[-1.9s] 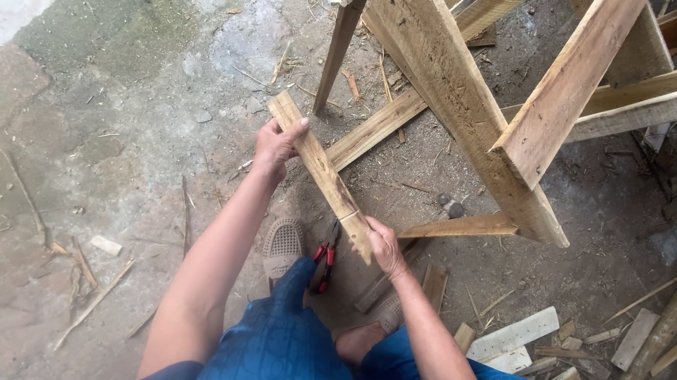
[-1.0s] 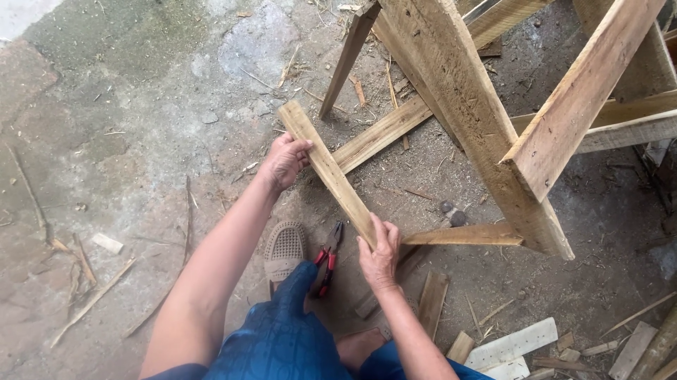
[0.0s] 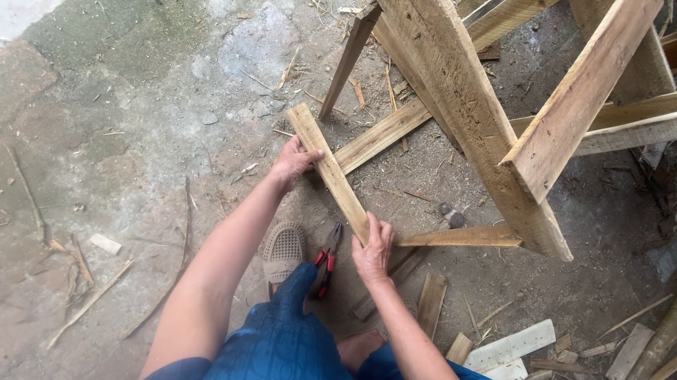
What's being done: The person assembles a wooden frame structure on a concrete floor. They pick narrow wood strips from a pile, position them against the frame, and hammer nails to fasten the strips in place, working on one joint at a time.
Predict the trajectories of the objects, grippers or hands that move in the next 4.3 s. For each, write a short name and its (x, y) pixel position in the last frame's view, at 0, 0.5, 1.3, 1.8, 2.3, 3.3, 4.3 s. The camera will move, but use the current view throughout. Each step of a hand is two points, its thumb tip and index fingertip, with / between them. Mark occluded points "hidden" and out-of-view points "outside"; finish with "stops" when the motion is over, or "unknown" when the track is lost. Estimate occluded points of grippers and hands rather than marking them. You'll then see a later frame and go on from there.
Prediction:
left hand: (324, 152)/(314, 136) (320, 138)/(318, 136) (324, 153)/(303, 136) (322, 157)/(305, 116) (324, 160)/(308, 147) (321, 156)/(314, 156) (329, 162)/(320, 166)

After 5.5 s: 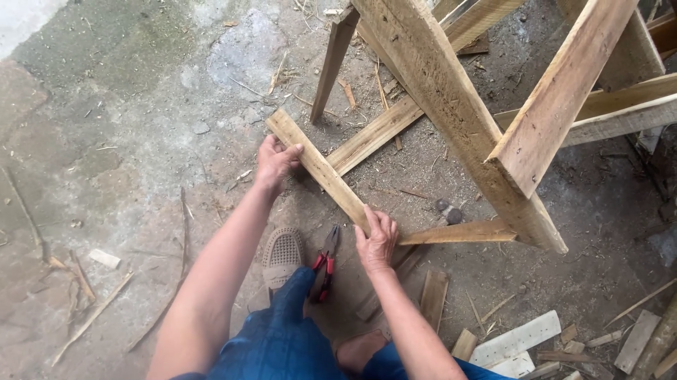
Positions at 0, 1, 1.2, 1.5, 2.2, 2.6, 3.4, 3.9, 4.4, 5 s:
hammer with wooden handle: (405, 265) (405, 265) (405, 265) (413, 274) (392, 266) (376, 260) (360, 238) stops
right hand: (356, 230)/(366, 208) (392, 264)/(411, 262) (398, 260)/(423, 261) (407, 264)/(427, 261) unknown

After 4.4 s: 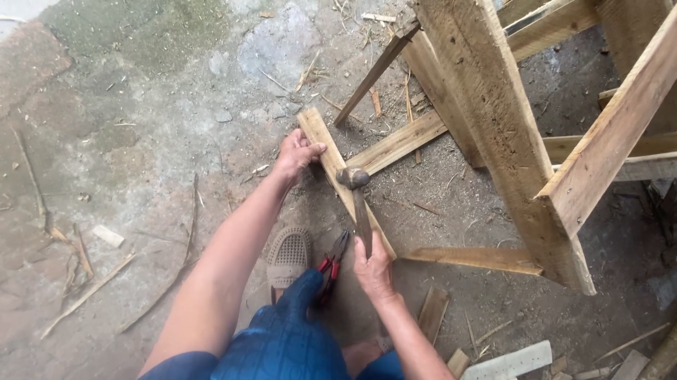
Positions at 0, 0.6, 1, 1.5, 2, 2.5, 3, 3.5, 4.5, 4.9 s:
hammer with wooden handle: (369, 253) (370, 248) (366, 253) (369, 252) (366, 254) (366, 242) (386, 248) (383, 254) (387, 272) (391, 285)
left hand: (326, 144)/(315, 134) (325, 144)/(315, 134) (327, 144)/(315, 134) (328, 169)/(329, 160) (329, 164)/(331, 160) (329, 164)/(331, 161) (338, 199)/(348, 162) (338, 205)/(350, 161) (354, 256)/(353, 250) (316, 201)/(324, 179)
right hand: (352, 238)/(362, 227) (360, 237)/(366, 227) (357, 241)/(366, 226) (357, 239)/(364, 230) (357, 239)/(364, 234) (355, 231)/(363, 226) (373, 236)/(376, 240) (373, 240)/(375, 244) (369, 270)/(375, 261) (375, 284)/(381, 274)

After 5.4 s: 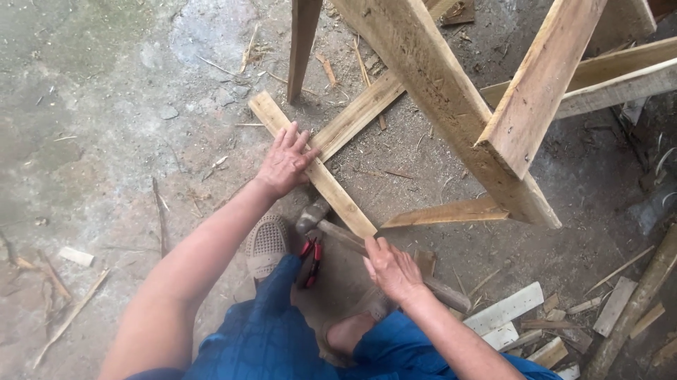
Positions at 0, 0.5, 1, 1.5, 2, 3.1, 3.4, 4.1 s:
hammer with wooden handle: (381, 260) (387, 255) (363, 272) (370, 282) (349, 267) stops
left hand: (308, 184)/(320, 151) (308, 185)/(320, 151) (317, 193)/(321, 148) (319, 199)/(318, 149) stops
right hand: (366, 263)/(368, 250) (371, 262)/(371, 246) (351, 274)/(354, 259) (358, 278)/(357, 265) (348, 260)/(365, 241) (348, 231)/(356, 201) (352, 230)/(355, 198) (357, 230)/(355, 200)

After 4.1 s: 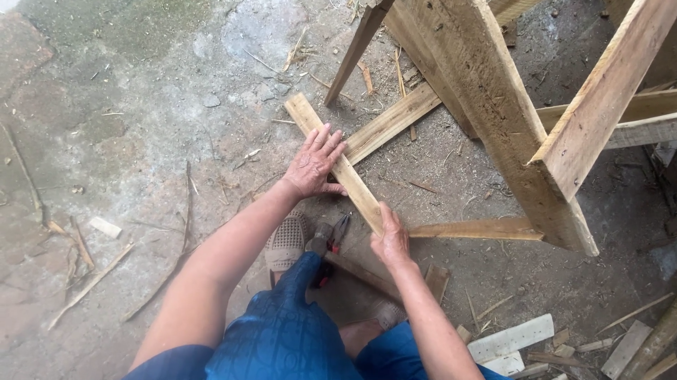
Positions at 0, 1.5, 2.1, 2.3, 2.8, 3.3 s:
hammer with wooden handle: (362, 273) (372, 282) (373, 247) (374, 237) (379, 230) (393, 241)
left hand: (347, 202)/(345, 147) (331, 169)/(333, 140) (319, 167)/(323, 144) (319, 167)/(321, 144) (319, 166)/(322, 143) (324, 181)/(330, 139)
right hand: (374, 239)/(376, 209) (345, 287)/(352, 261) (355, 227)/(358, 228) (355, 217)/(358, 218) (361, 212)/(364, 216) (378, 221)/(380, 227)

